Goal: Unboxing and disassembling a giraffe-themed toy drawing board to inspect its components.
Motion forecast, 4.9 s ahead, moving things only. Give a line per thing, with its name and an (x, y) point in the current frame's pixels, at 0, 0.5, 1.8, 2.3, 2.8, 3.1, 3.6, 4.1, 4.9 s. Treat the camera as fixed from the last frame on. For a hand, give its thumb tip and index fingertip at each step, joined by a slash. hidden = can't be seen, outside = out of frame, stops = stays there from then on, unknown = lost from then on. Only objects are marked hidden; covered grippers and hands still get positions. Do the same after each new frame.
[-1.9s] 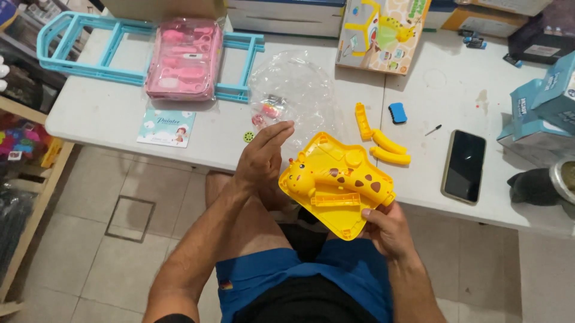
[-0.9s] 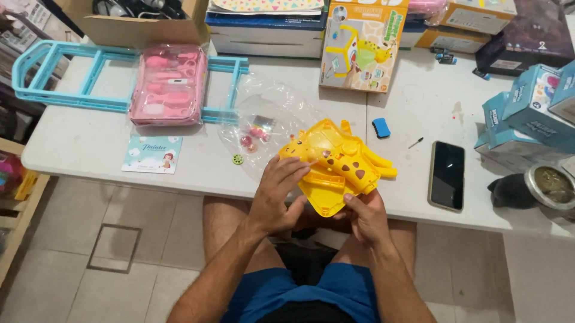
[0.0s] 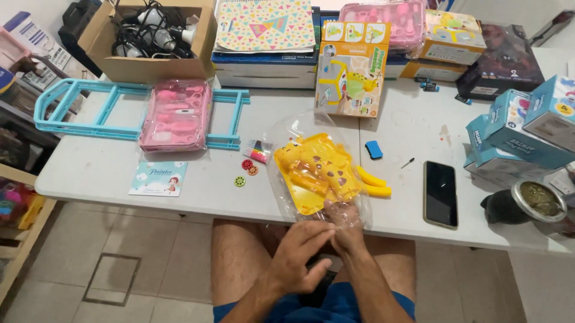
yellow drawing board: (316, 175) (315, 172) (302, 170) stops
yellow giraffe projector arm: (319, 167) (317, 166) (303, 166) (306, 163) (305, 165) (306, 163) (303, 163) (305, 162) (304, 155)
clear plastic bag: (319, 170) (327, 189) (324, 182) (325, 182) (328, 188) (330, 188) (329, 187) (324, 186) (330, 178)
curved yellow plastic leg: (308, 184) (307, 181) (305, 182) (307, 182) (307, 182) (306, 181) (311, 158) (282, 137) (282, 137)
left hand: (329, 259)/(332, 232) (359, 279)/(368, 251) (285, 185)/(268, 155) (281, 183)/(273, 162) (278, 181)/(266, 158) stops
right hand: (327, 199)/(328, 183) (321, 194)/(315, 190) (329, 181)/(338, 169) (330, 180)/(337, 175) (332, 202)/(330, 190) (316, 192)/(314, 179) (314, 173)/(319, 165) (344, 215)/(333, 202) (349, 150)/(341, 137)

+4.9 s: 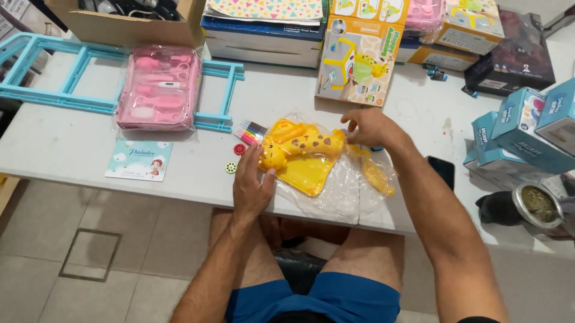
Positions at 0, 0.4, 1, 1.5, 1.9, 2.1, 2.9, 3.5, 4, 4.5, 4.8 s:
clear plastic bag: (331, 172) (330, 173) (329, 172) (325, 169) (319, 170) (317, 169) (325, 168) stops
curved yellow plastic leg: (352, 144) (351, 128) (341, 123) (416, 187) (338, 179) (313, 153) (289, 122) stops
pair of curved yellow legs: (376, 176) (376, 176) (376, 176) (376, 176) (376, 176) (376, 176) (376, 176) (376, 176) (384, 172) (376, 222) (322, 174)
right hand: (350, 141)/(342, 126) (378, 117)/(369, 89) (358, 122)/(349, 123) (426, 194)/(428, 186) (349, 189)/(351, 181) (324, 160)/(326, 152) (401, 192)/(405, 185) (393, 190)/(387, 174) (390, 192)/(383, 178) (392, 238)/(382, 230) (344, 190)/(333, 173)

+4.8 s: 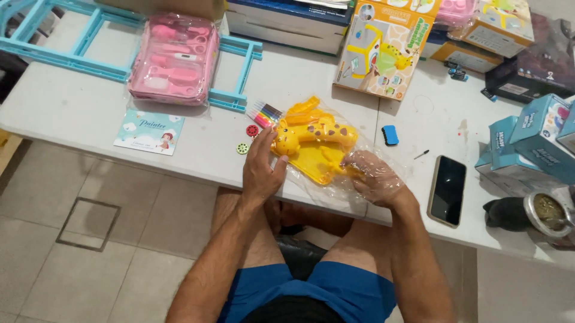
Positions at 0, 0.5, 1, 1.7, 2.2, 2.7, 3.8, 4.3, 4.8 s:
pair of curved yellow legs: (334, 161) (320, 157) stops
green slide disc: (242, 149) (243, 148) (240, 147) (250, 131) hidden hidden hidden hidden hidden
red slide disc: (252, 131) (252, 131) (252, 131) (252, 131) (254, 133) (256, 140) (300, 203) (300, 187) (300, 173)
left hand: (284, 158)/(277, 132) (253, 158)/(243, 143) (245, 153)/(235, 145) (255, 143)/(252, 128) (259, 151)/(263, 134) (257, 150)/(262, 141) (312, 213)/(308, 200) (385, 274)/(383, 258) (344, 293)/(344, 280)
right hand: (355, 179)/(346, 162) (352, 176)/(350, 164) (368, 187)/(377, 184) (369, 186)/(377, 183) (368, 185)/(375, 183) (368, 185)/(376, 183) (387, 187)/(389, 190) (387, 239)/(378, 252) (331, 163)/(327, 157)

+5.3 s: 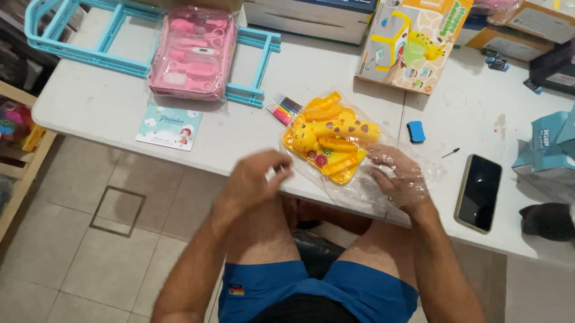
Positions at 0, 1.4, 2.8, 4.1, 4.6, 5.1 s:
pack of colored markers: (284, 109) (361, 218) (427, 206) (335, 156) stops
small blue eraser: (416, 132) (416, 132) (416, 132) (417, 133) (414, 214) (343, 124)
left hand: (294, 175)/(293, 164) (352, 221)/(349, 222) (329, 238)/(331, 233) (354, 269)/(361, 259) (333, 259)/(340, 251) (360, 292)/(369, 282)
right hand: (367, 165)/(368, 156) (367, 215)/(368, 219) (434, 209)/(437, 202) (408, 139)/(426, 131) (418, 224)/(414, 207) (349, 133)/(349, 123)

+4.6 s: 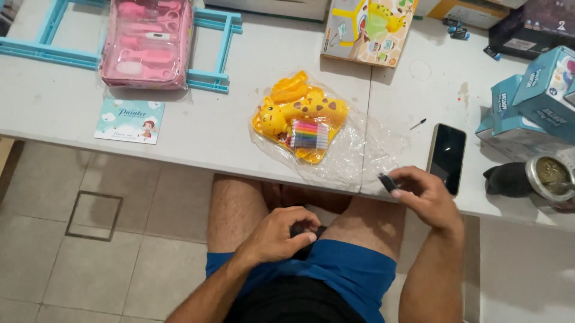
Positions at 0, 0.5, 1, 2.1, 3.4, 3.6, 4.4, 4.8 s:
yellow drawing board: (301, 125) (301, 125) (301, 125) (304, 136) (309, 139) (314, 147) (376, 163) (440, 164)
yellow giraffe projector arm: (303, 109) (303, 109) (303, 109) (309, 131) (320, 130) (324, 137) (370, 147) hidden
clear plastic bag: (328, 137) (328, 137) (328, 137) (303, 150) (307, 142) (312, 149) (377, 151) (442, 159)
pack of colored markers: (309, 135) (309, 135) (309, 135) (291, 147) (292, 148) (296, 153) hidden hidden
small blue eraser: (388, 183) (310, 99) (296, 96) (314, 121) (321, 117) (327, 125) hidden hidden
orange giraffe toy box: (368, 30) (368, 30) (368, 30) (368, 30) (368, 30) (368, 30) (368, 30) (385, 4)
left hand: (312, 235)/(319, 226) (340, 263)/(349, 252) (315, 206)/(318, 189) (301, 186)/(297, 177) (304, 131)/(310, 96) (308, 139)/(310, 109) (358, 102)/(344, 108) (351, 41)/(330, 25)
right hand: (393, 192)/(388, 177) (319, 109)/(318, 98) (372, 180)/(373, 177) (314, 200)/(315, 186) (294, 184)/(303, 157) (298, 185)/(304, 161) (399, 182)/(403, 160) (464, 183)/(492, 159)

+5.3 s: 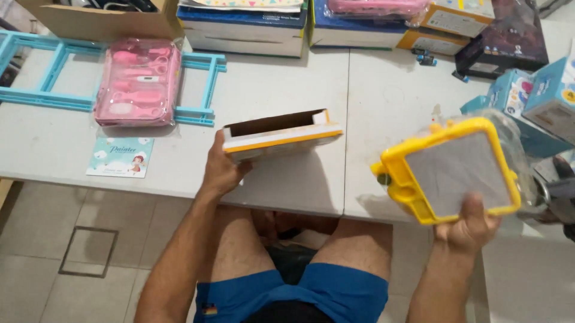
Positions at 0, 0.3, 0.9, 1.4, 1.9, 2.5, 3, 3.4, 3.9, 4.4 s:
yellow drawing board: (451, 170) (417, 153) (462, 133) (334, 182) (293, 194) (321, 218) (302, 214) (324, 182) (351, 140) (298, 169)
yellow giraffe projector arm: hidden hidden hidden (301, 161) (265, 168) (291, 194) (274, 191) (298, 164) (321, 131) hidden
clear plastic bag: (454, 164) (415, 150) (460, 127) (332, 164) (290, 174) (318, 198) (299, 197) (321, 167) (346, 128) (289, 164)
green slide disc: (384, 179) (367, 158) (383, 152) hidden hidden hidden hidden hidden hidden hidden
orange giraffe toy box: (280, 139) (264, 150) (273, 195) (289, 211) (250, 200) (243, 181) (251, 175) (302, 187) (330, 168) (296, 183)
left hand: (255, 161)/(236, 131) (245, 175)/(229, 133) (251, 203)/(250, 212) (262, 202)/(262, 202) (248, 192)/(228, 199) (239, 216)/(225, 214) (257, 205)/(239, 202) (274, 190)/(263, 177) (293, 170)/(279, 162) (286, 183)/(273, 161)
right hand: (475, 195)/(498, 163) (442, 172)/(439, 146) (486, 171)/(484, 126) (366, 202)/(363, 168) (332, 203)/(295, 169) (387, 223)/(333, 187) (339, 224)/(304, 190) (365, 192)/(335, 152) (384, 141)/(365, 98) (313, 180)/(289, 157)

